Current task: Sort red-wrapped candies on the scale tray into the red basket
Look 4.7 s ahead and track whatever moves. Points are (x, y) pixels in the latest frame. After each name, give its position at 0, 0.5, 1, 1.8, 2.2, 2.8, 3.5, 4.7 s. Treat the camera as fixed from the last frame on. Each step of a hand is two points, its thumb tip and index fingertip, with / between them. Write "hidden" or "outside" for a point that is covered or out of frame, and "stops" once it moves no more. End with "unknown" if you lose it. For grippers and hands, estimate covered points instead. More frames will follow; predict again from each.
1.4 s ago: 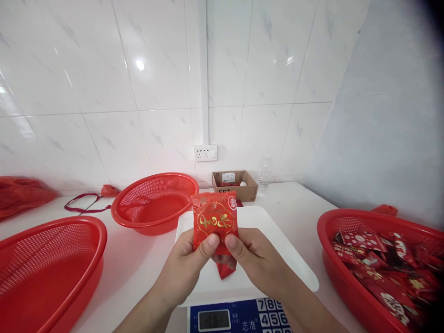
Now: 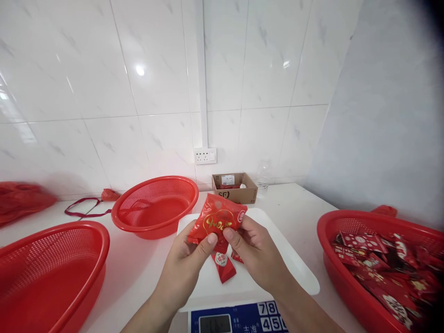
large red packet with gold lettering: (218, 222) (220, 227) (219, 236) (218, 242) (223, 244) (226, 245) (219, 239) (224, 246)
left hand: (217, 229)/(220, 222) (219, 231)/(218, 233) (215, 229)/(220, 228) (211, 232)/(213, 240) (213, 237)/(216, 240) (216, 239)/(218, 234) (203, 234)/(207, 230) (215, 241)/(214, 239)
right hand: (222, 226)/(214, 227) (226, 225)/(235, 194) (217, 234)/(218, 240) (218, 237)/(224, 250) (216, 245)/(222, 252) (223, 240)/(227, 252) (226, 237)/(223, 239) (227, 242)/(227, 249)

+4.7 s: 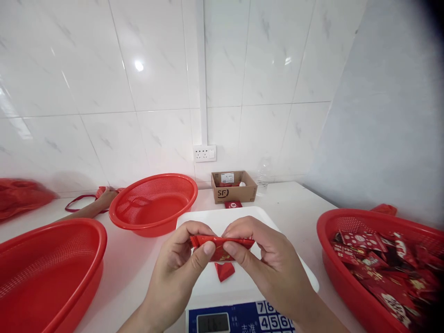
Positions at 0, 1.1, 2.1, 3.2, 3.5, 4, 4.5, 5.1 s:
large red packet with gold lettering: (222, 245) (223, 245) (221, 242) (221, 253) (220, 257) (216, 264) (215, 253) (212, 251)
left hand: (213, 240)/(212, 238) (214, 243)/(223, 247) (218, 241)/(217, 243) (229, 246)/(226, 255) (226, 248)/(224, 262) (212, 238)/(208, 260) (218, 240)/(218, 245) (218, 238)/(216, 249)
right hand: (225, 241)/(225, 248) (221, 247)/(218, 249) (226, 236)/(224, 239) (229, 233)/(231, 250) (225, 236)/(233, 256) (215, 240)/(232, 263) (226, 232)/(227, 251) (219, 235)/(218, 247)

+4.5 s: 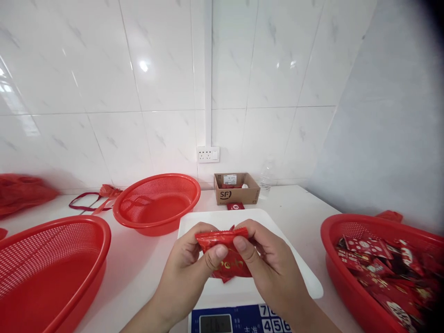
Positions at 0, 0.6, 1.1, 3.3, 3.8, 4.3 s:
large red packet with gold lettering: (225, 252) (222, 251) (269, 258) (250, 244) stops
left hand: (225, 240)/(224, 245) (225, 237)/(222, 249) (180, 222)/(186, 204) (62, 260)/(101, 222) (76, 253)/(115, 217) (92, 250)/(117, 220)
right hand: (234, 231)/(233, 251) (226, 234)/(225, 247) (270, 233)/(266, 225) (397, 305)/(384, 310) (389, 323)/(363, 325) (400, 291)/(393, 299)

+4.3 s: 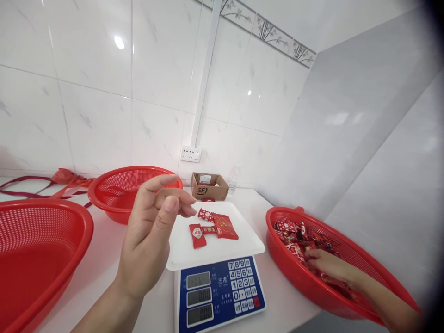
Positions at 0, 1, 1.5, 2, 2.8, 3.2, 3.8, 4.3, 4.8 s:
red candy with white flower pattern: (206, 216) (206, 216) (206, 216) (206, 216) hidden hidden hidden hidden (218, 212)
left hand: (171, 194)/(177, 181) (170, 193)/(172, 178) (194, 200)/(195, 186) (214, 247)/(209, 220) (218, 228)/(212, 212) (220, 225)/(215, 215) (224, 226)/(222, 215) (222, 221)/(220, 212) (214, 213)/(212, 205)
right hand: (299, 243)/(296, 249) (263, 226)/(258, 226) (251, 248)/(244, 232) (230, 229)/(222, 220) (254, 219)/(241, 214) (247, 219)/(242, 213) (250, 216)/(245, 210) unknown

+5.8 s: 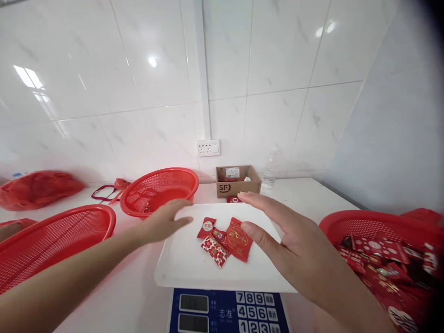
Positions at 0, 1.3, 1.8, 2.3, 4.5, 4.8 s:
large red packet with gold lettering: (238, 240) (238, 240) (238, 240) hidden (162, 206) (162, 206)
small red candy with white heart label: (207, 228) (178, 188) hidden hidden hidden hidden
small red candy with pale characters: (219, 235) (182, 191) hidden hidden hidden hidden
white candy with red spots: (215, 251) (178, 189) (149, 209) stops
left hand: (192, 215)/(194, 203) (191, 191)/(185, 188) (230, 218)/(226, 205) unknown
right hand: (245, 221)/(236, 199) (238, 228)/(230, 208) (249, 197)/(243, 182) (250, 199)/(242, 186) unknown

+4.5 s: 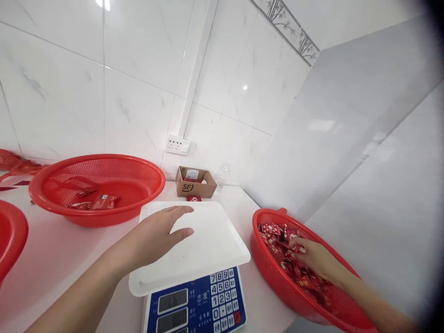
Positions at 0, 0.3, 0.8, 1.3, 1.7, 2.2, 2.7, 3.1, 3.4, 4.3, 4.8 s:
dark red packet with white round label: hidden (251, 209) (186, 210) (186, 212) (188, 234) (192, 231) (188, 233) (183, 237) (183, 228) (186, 223) (183, 230)
small red candy with cartoon figure: hidden (258, 228) (206, 228) (218, 212) (220, 220) (227, 214) (225, 219) (218, 217) (212, 220) (204, 228) (208, 225)
dark red candy with white label: hidden hidden (193, 237) (204, 223) (204, 223) (202, 220) (206, 224) (214, 221) (215, 219) (221, 213) (220, 218)
left hand: (190, 226)/(192, 209) (201, 227)/(200, 209) (191, 202)/(189, 205) (187, 208)/(188, 203) (205, 239)/(206, 221) (198, 222)/(198, 232) (202, 233)/(204, 226) (182, 241)/(189, 235) (193, 232)/(194, 224) (199, 223)/(200, 220) (184, 235)/(189, 236)

